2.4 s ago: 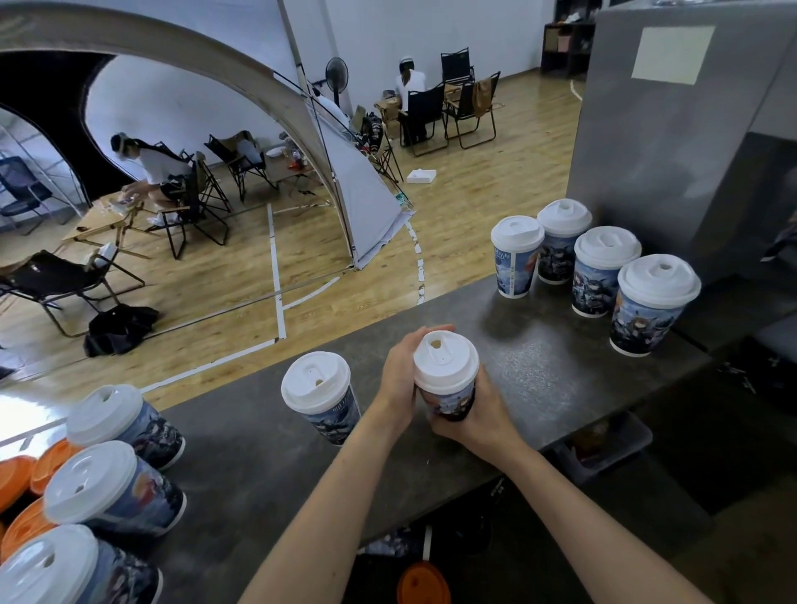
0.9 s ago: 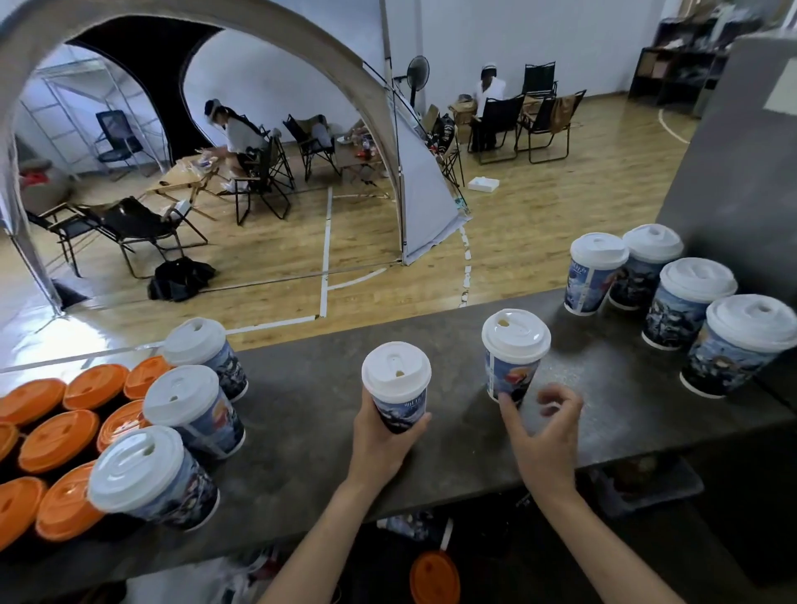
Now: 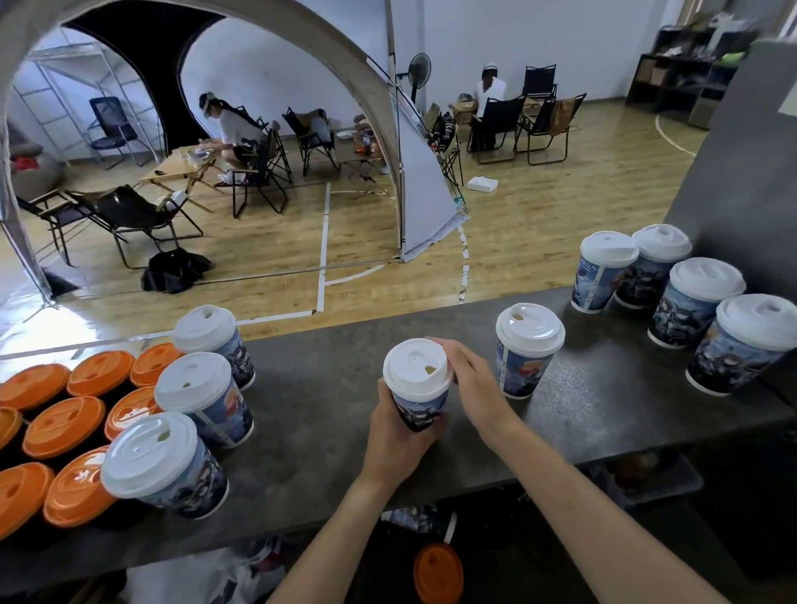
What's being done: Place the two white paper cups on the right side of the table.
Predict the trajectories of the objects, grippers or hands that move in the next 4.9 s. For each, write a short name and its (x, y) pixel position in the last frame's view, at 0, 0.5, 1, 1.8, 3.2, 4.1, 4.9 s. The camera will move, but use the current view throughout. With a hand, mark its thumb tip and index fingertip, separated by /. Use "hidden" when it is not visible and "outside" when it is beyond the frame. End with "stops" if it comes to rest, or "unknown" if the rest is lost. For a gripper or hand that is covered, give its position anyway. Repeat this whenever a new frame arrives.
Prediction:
left hand: (444, 419)/(409, 370) (444, 425)/(411, 372) (445, 431)/(418, 376) (459, 425)/(421, 376) (457, 418)/(424, 371) (454, 420)/(427, 371) (460, 418)/(432, 368)

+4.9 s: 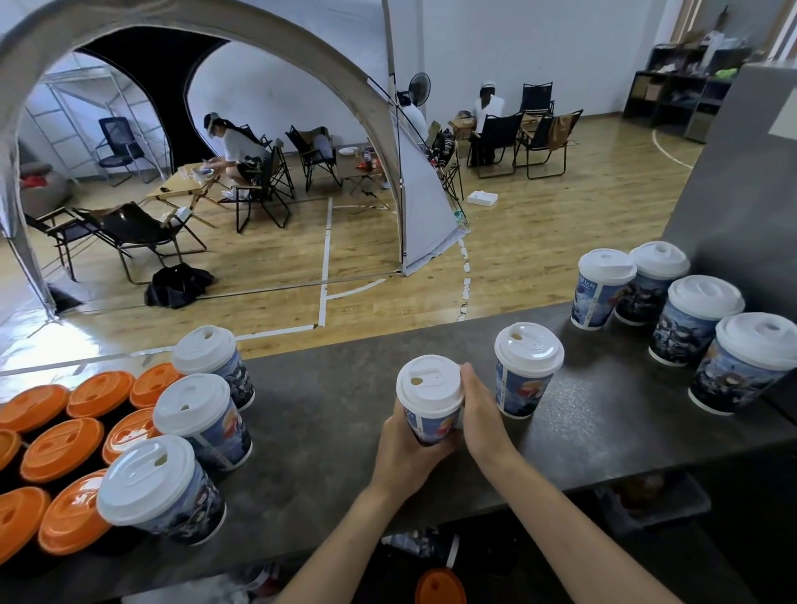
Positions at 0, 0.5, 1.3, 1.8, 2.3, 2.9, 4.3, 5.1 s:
left hand: (459, 439)/(431, 388) (457, 437)/(428, 389) (456, 445)/(427, 390) (461, 438)/(430, 387) (461, 430)/(426, 380) (453, 431)/(426, 380) (464, 416)/(422, 374) (463, 431)/(433, 380)
right hand: (459, 368)/(428, 371) (460, 366)/(429, 370) (459, 366)/(435, 366) (461, 365)/(438, 359) stops

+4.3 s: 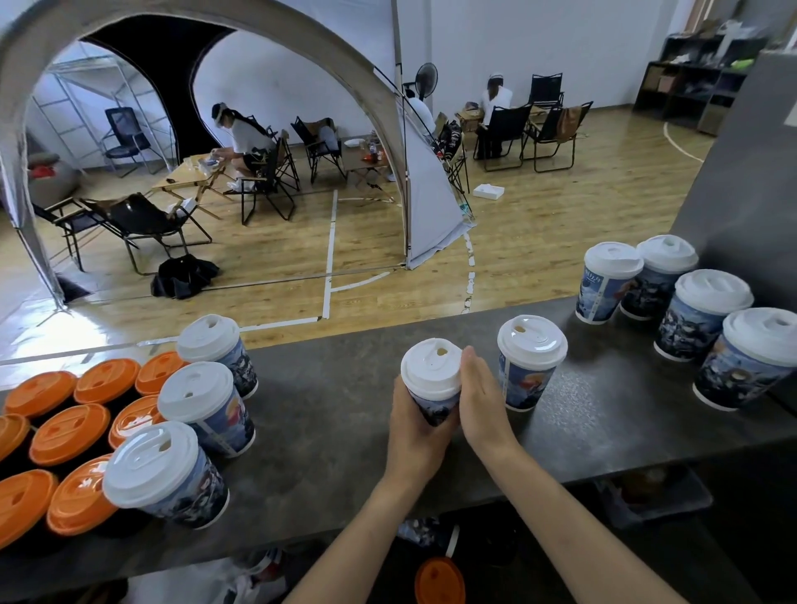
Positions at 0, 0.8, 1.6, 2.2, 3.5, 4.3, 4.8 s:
blue printed paper cup with white lid: (529, 361) (529, 361) (529, 361) (529, 361) (529, 361) (511, 357) (515, 387)
left hand: (466, 408)/(425, 365) (465, 423)/(435, 372) (472, 419)/(433, 372) (471, 422)/(432, 372) (471, 417)/(431, 379) (449, 407)/(410, 376) (411, 381)/(416, 353)
right hand: (466, 351)/(445, 359) (470, 357)/(446, 353) (474, 350)/(442, 355) (477, 361)/(445, 359) (483, 371)/(452, 382) (494, 389)/(525, 354) (538, 405)/(522, 349)

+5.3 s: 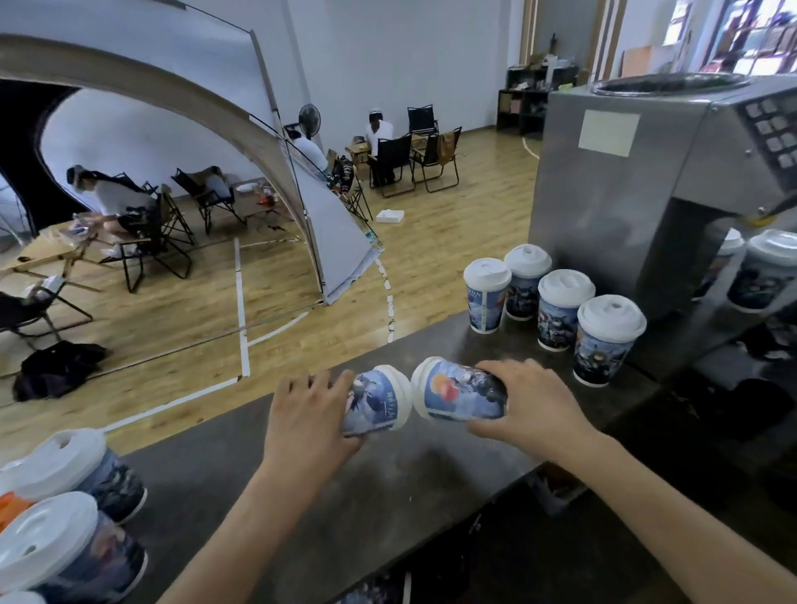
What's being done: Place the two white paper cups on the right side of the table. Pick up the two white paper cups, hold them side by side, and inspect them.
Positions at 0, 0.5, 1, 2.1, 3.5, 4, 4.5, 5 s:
blue printed paper cup with white lid: (460, 391) (532, 376) (548, 372) (552, 363) stops
blue printed paper cup with white lid: (371, 401) (462, 361) (501, 328) (519, 321) stops
blue printed paper cup with white lid: (19, 598) hidden hidden hidden outside (286, 501) (298, 492) (332, 444)
blue printed paper cup with white lid: (65, 552) (65, 552) (65, 552) (65, 552) (65, 552) (65, 552) (85, 542) (243, 478)
left hand: (366, 428)/(352, 373) (490, 391)/(460, 340) (533, 347)/(502, 313) (479, 406)/(464, 377) outside (287, 502)/(253, 465) (110, 529)/(38, 517) (266, 480)/(217, 447)
right hand: (464, 421)/(472, 370) (508, 414)/(539, 367) (533, 403)/(567, 359) (515, 427)/(539, 402) (291, 552)/(279, 519) (284, 560)/(285, 496) (283, 556)/(294, 490) (321, 495)/(333, 427)

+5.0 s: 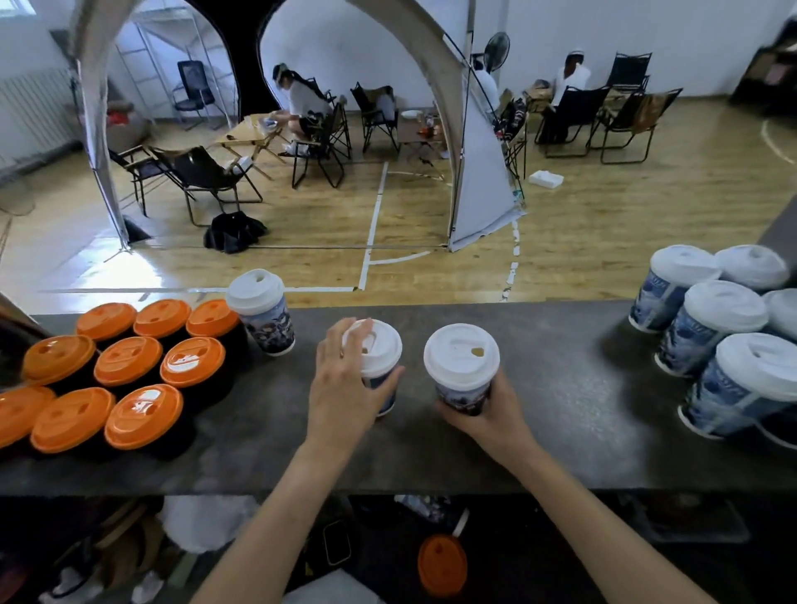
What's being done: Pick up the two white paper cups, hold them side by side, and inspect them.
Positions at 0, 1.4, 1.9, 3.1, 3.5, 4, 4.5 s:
blue printed paper cup with white lid: (462, 367) (510, 362) (504, 360) (495, 363) (501, 359) (492, 359) (489, 359)
left hand: (398, 371)/(369, 327) (544, 356)/(513, 320) (534, 387)/(484, 331) (511, 403)/(490, 351) (533, 386)/(488, 342) (517, 391)/(482, 335) (510, 391)/(479, 339)
right hand: (436, 406)/(463, 354) (481, 406)/(501, 346) (536, 333)/(513, 326) (532, 330)/(510, 325) (535, 337)/(512, 337) (525, 328)/(498, 335) (524, 332)/(503, 334)

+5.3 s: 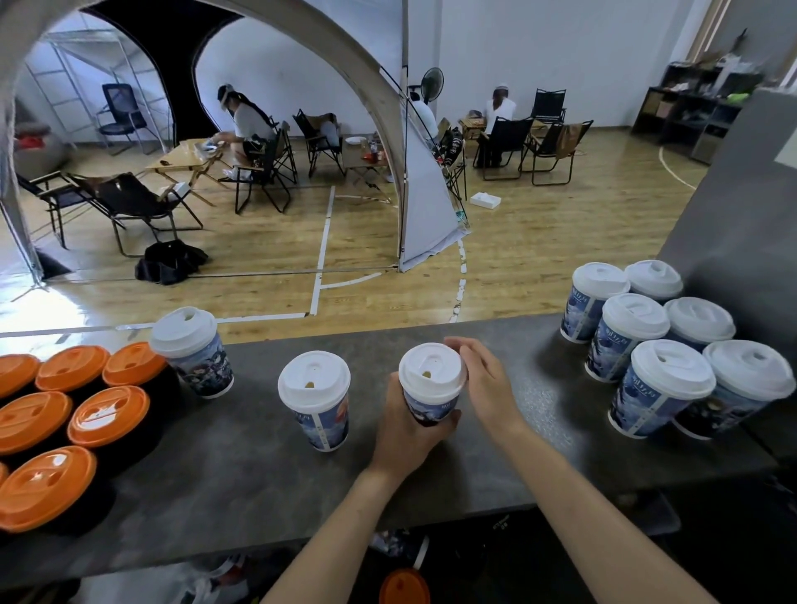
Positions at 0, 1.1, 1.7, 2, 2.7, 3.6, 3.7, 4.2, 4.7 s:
blue printed paper cup with white lid: (316, 399) (316, 399) (316, 399) (316, 399) (316, 399) (316, 399) (316, 399) (316, 399) (327, 411)
left hand: (454, 415)/(418, 370) (462, 418)/(429, 369) (449, 425)/(425, 374) (464, 419)/(422, 380) (462, 418)/(412, 379) (452, 412)/(412, 369) (452, 411)/(414, 367) (340, 431)/(302, 403) (348, 398)/(322, 362)
right hand: (464, 348)/(443, 345) (462, 352)/(434, 356) (463, 351)/(437, 355) (463, 353)/(439, 358) (454, 357)/(435, 370) (454, 345)/(435, 365) (452, 337)/(433, 356) (427, 370)/(447, 339) (432, 361)/(442, 346)

